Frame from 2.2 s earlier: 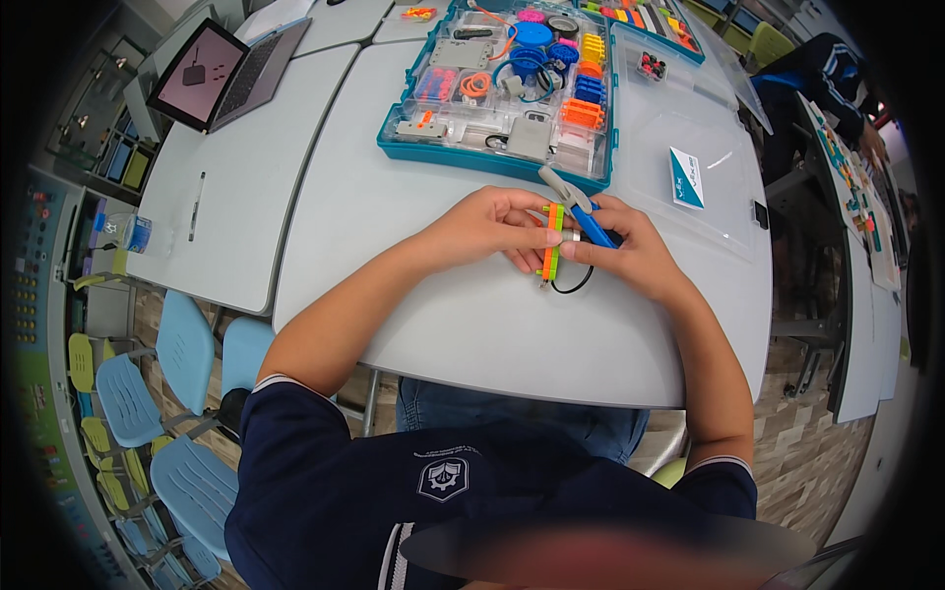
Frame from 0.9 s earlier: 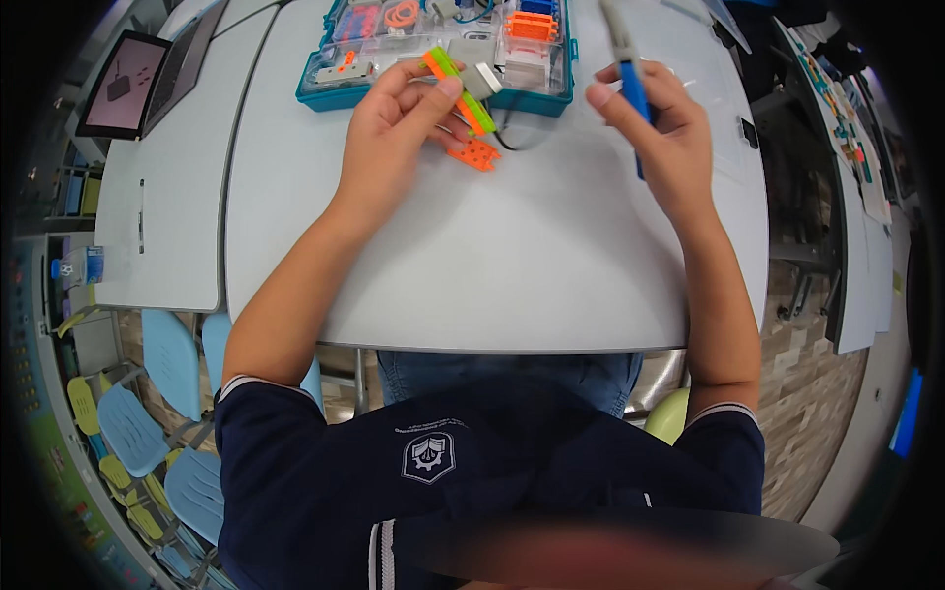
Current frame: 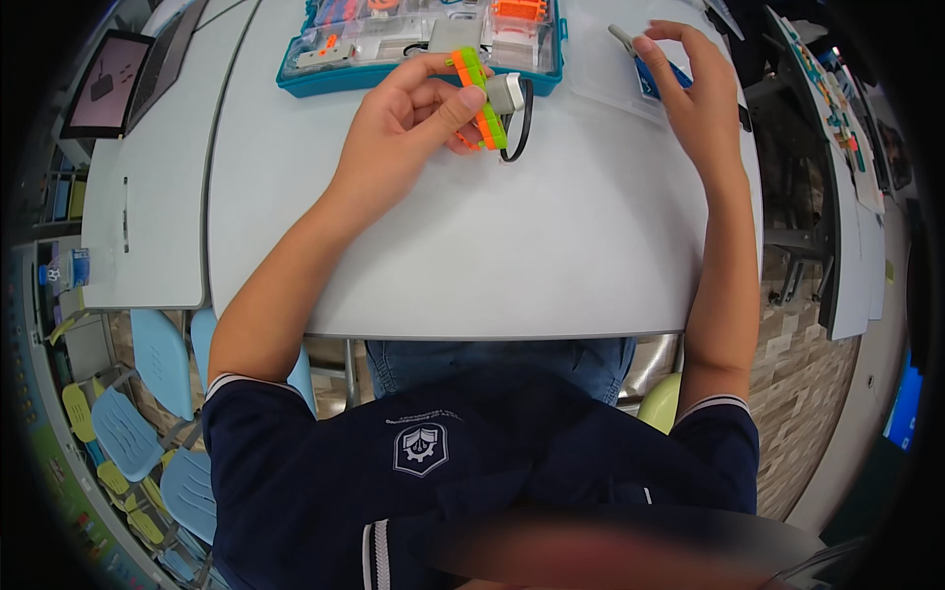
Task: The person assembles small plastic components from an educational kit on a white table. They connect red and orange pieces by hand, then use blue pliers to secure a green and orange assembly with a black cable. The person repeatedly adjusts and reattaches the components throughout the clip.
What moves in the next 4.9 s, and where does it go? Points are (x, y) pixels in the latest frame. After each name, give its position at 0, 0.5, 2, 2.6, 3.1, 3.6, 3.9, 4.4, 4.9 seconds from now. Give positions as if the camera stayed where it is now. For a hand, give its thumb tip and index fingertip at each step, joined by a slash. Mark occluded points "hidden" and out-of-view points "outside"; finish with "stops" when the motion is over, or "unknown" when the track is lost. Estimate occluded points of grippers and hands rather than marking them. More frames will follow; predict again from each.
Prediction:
green and orange block assembly: (478, 99) (502, 131) (508, 150) (514, 152) (512, 152) (491, 110) (485, 101) (464, 122) (444, 119)
grey motor with black cable: (505, 93) (529, 126) (537, 140) (545, 142) (543, 141) (582, 105) (561, 123) (558, 115) (535, 121)
small red connector pin: hidden hidden hidden hidden hidden (562, 96) (540, 118) (540, 106) (527, 110)
small red connector pin: hidden hidden hidden hidden hidden (515, 113) (508, 103) (449, 135) hidden
left hand: (480, 94)/(481, 71) (502, 128)/(494, 104) (509, 158)/(502, 116) (514, 163)/(505, 119) (514, 160)/(504, 117) (485, 104)/(485, 82) (474, 100)/(480, 70) (459, 71)/(507, 103) (511, 132)/(505, 94)
right hand: (625, 50)/(645, 38) (515, 145)/(511, 125) (529, 166)/(517, 129) (538, 170)/(530, 130) (537, 172)/(534, 134) (582, 119)/(574, 94) (563, 145)/(550, 111) (556, 134)/(541, 101) (536, 136)/(506, 97)

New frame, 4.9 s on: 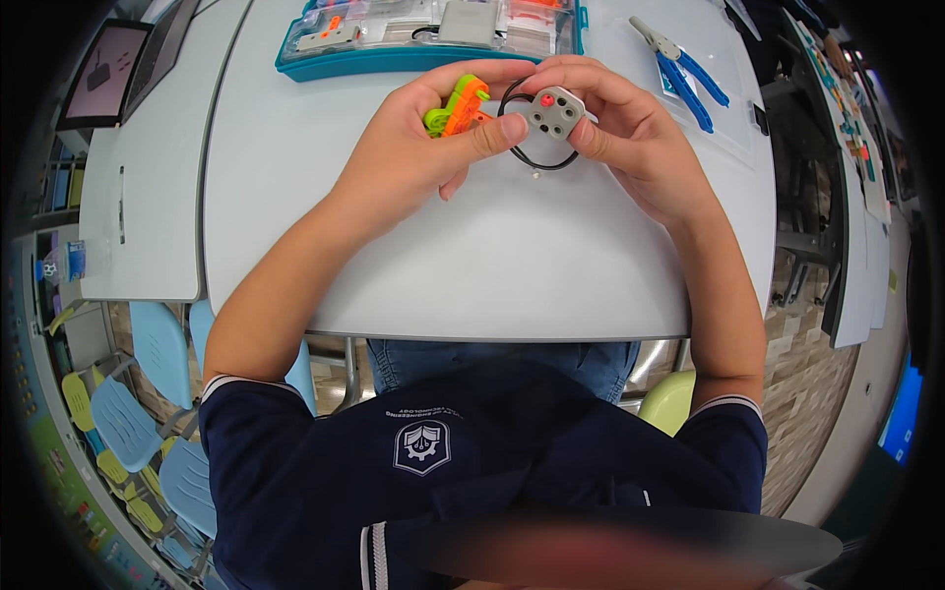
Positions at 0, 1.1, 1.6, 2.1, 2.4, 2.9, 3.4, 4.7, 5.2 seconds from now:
blue and grey pliers: (675, 63) (647, 58) (537, 113) (536, 117) (520, 139) (542, 138) (599, 138) (589, 114) (658, 58)
green and orange block assembly: (458, 108) (361, 69) (404, 76) (422, 86) (421, 89) (429, 100) (396, 90) (456, 117) (491, 184)
grey motor with black cable: (557, 114) (443, 21) (433, 30) (441, 23) (448, 30) (449, 34) (450, 81) hidden (376, 112)
small red connector pin: (548, 102) (435, 24) (447, 37) (456, 46) (461, 52) (468, 59) (515, 105) (505, 107) (532, 171)
left hand: (531, 125)/(523, 83) (442, 49)/outside (424, 50)/(450, 4) (432, 61)/(467, 17) (437, 68)/(471, 27) (438, 70)/(466, 33) (442, 101)/(478, 57) (488, 120)/(486, 113) (499, 180)/(522, 166)
right hand: (558, 130)/(526, 87) (653, 66)/(634, 80) (565, 123)/(540, 147) (565, 132)/(539, 146) (542, 180)/(513, 135) (571, 196)/(535, 144) (611, 171)/(600, 122) (599, 154)/(581, 85) (659, 80)/(669, 42)

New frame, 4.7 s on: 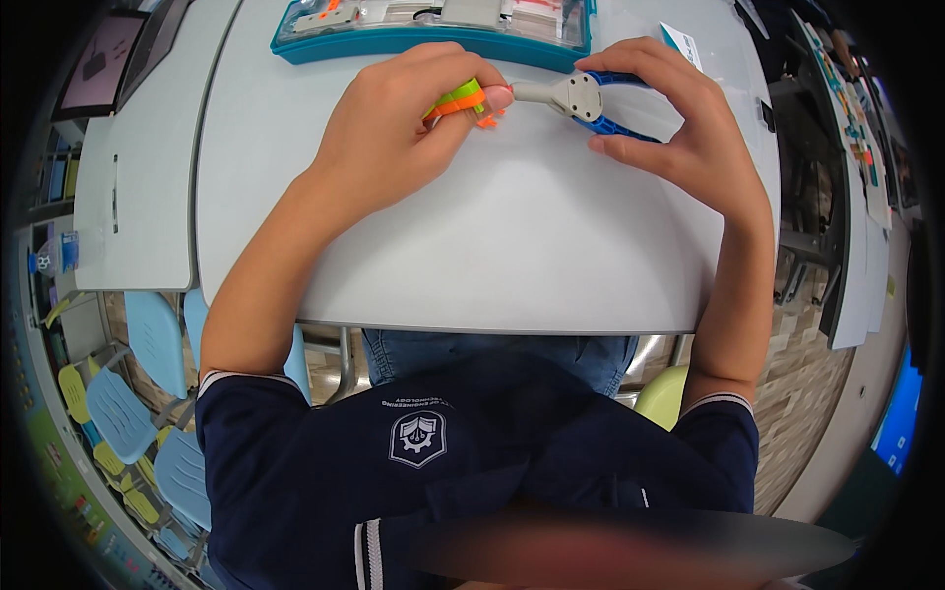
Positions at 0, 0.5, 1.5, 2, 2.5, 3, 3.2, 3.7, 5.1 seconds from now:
blue and grey pliers: (598, 102) (668, 48) stops
green and orange block assembly: (458, 100) (493, 171) (478, 78) (519, 109) (535, 93) (501, 102) (500, 106) (509, 121) (502, 116)
small red connector pin: (509, 91) (535, 158) (531, 186) stops
small red connector pin: hidden hidden (443, 96) (491, 133) (521, 101) (518, 114) hidden hidden hidden
left hand: (491, 105)/(490, 97) (500, 167)/(525, 154) (508, 96)/(517, 49) (537, 164)/(556, 82) (523, 116)/(547, 88) (522, 150)/(515, 86) (525, 165)/(518, 95) (522, 155)/(508, 72) (509, 168)/(507, 79)
right hand: (605, 143)/(589, 72) (667, 72)/(679, 34) (558, 107)/(559, 89) (553, 108)/(554, 83) (568, 81)/(562, 72) (546, 128)/(536, 105) (541, 132)/(531, 110) (546, 136)/(538, 125) (524, 128)/(529, 109)

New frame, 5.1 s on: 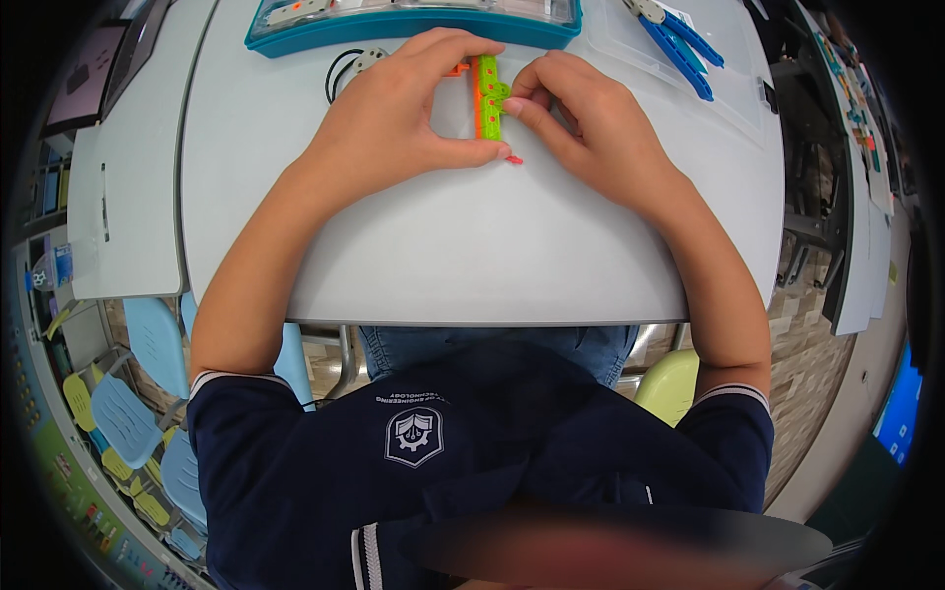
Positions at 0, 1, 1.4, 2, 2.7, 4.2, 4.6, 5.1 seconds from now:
green and orange block assembly: (490, 99) (489, 100) (489, 99) (488, 99) (487, 98) (488, 104) (492, 105) (516, 101)
small red connector pin: hidden (505, 107) (506, 106) (505, 108) (504, 109) (528, 143) (531, 141) (560, 110)
left hand: (499, 152)/(495, 60) (491, 154)/(490, 88) (492, 153)/(490, 84) (492, 153)/(490, 85) (489, 151)/(494, 82) (494, 163)/(502, 87) (482, 149)/(502, 57) (470, 109)/(470, 81)
right hand: (515, 110)/(519, 91) (524, 108)/(521, 97) (527, 109)/(523, 93) (523, 111)/(519, 95) (517, 114)/(521, 97) (542, 143)/(539, 130) (543, 112)/(544, 100) (556, 100)/(558, 87)

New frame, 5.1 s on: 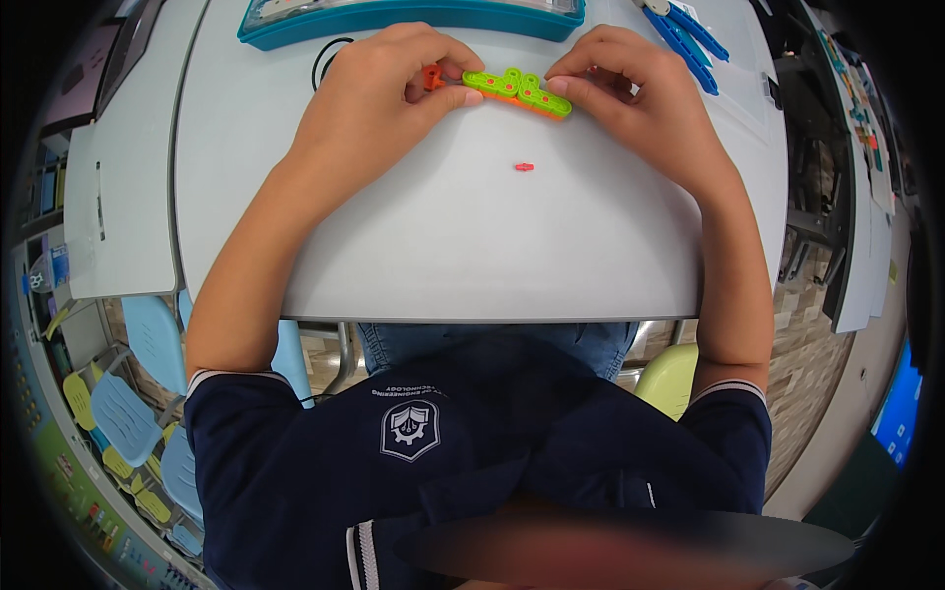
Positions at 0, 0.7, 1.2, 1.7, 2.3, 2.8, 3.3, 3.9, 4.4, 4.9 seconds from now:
blue and grey pliers: (672, 25) (672, 25) (672, 25) (672, 25) (672, 25) (672, 25) (672, 25) (670, 23) (693, 5) (678, 18)
green and orange block assembly: (517, 91) (508, 67) (506, 46) (523, 38) (534, 39) (521, 40) (503, 45) (502, 54) (504, 59) (498, 52)
small red connector pin: (562, 102) (600, 65) (573, 94) (542, 131) stops
left hand: (469, 100)/(470, 71) (461, 83)/(454, 54) (461, 73)/(448, 46) (482, 72)/(470, 57) (487, 72)/(481, 55) (474, 61)/(467, 26) (468, 51)/(463, 12) (476, 61)/(477, 23) (472, 59)/(477, 32) (467, 38)/(487, 14)
right hand: (558, 91)/(561, 78) (618, 69)/(614, 58) (589, 92)/(591, 83) (590, 64)/(595, 27) (583, 61)/(586, 14) (553, 84)/(568, 52) (545, 93)/(555, 61) (660, 28)/(676, 24) outside (679, 4)/outside

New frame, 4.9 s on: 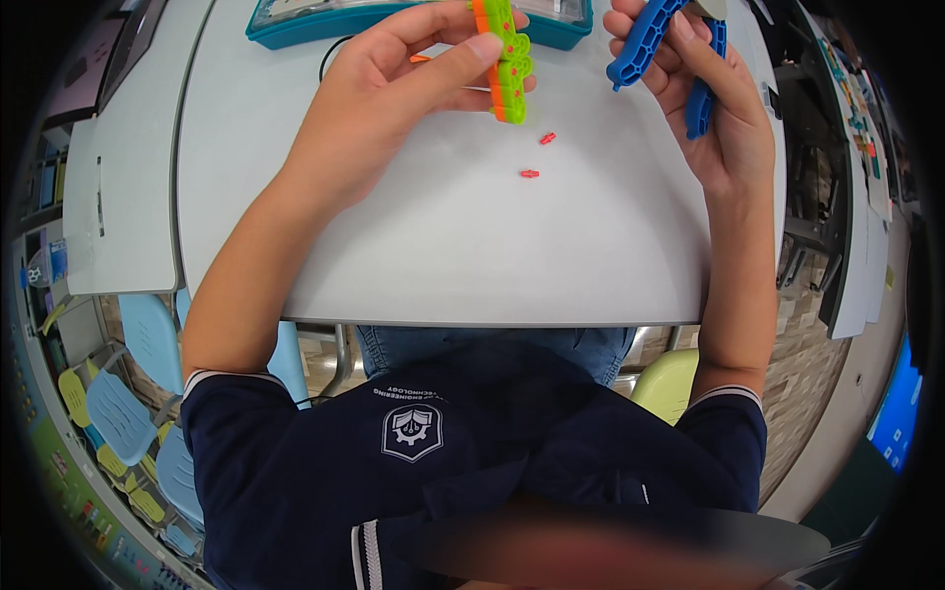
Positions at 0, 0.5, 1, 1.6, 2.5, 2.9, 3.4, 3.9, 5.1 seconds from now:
blue and grey pliers: (682, 29) (702, 38) (688, 66) (702, 66) (701, 110) (699, 106) (682, 120) (667, 136) (673, 89)
green and orange block assembly: (505, 59) (503, 78) (509, 65) (517, 74) (522, 74) (518, 72) (504, 84) (499, 86) (513, 92)
left hand: (476, 44)/(495, 20) (501, 65)/(514, 47) (506, 86)/(516, 39) (517, 89)/(530, 54) (508, 66)/(539, 74) (513, 67)/(540, 78) (503, 86)/(529, 86) (497, 86)/(520, 82) (512, 84)/(537, 102)
right hand: (684, 15)/(635, 8) (740, 7)/outside (642, 27)/(634, 9) (642, 23)/(650, 4) (608, 78)/(641, 42) (611, 70)/(643, 38) (611, 91)/(629, 49) (602, 107)/(627, 63) (597, 59)/(609, 38)

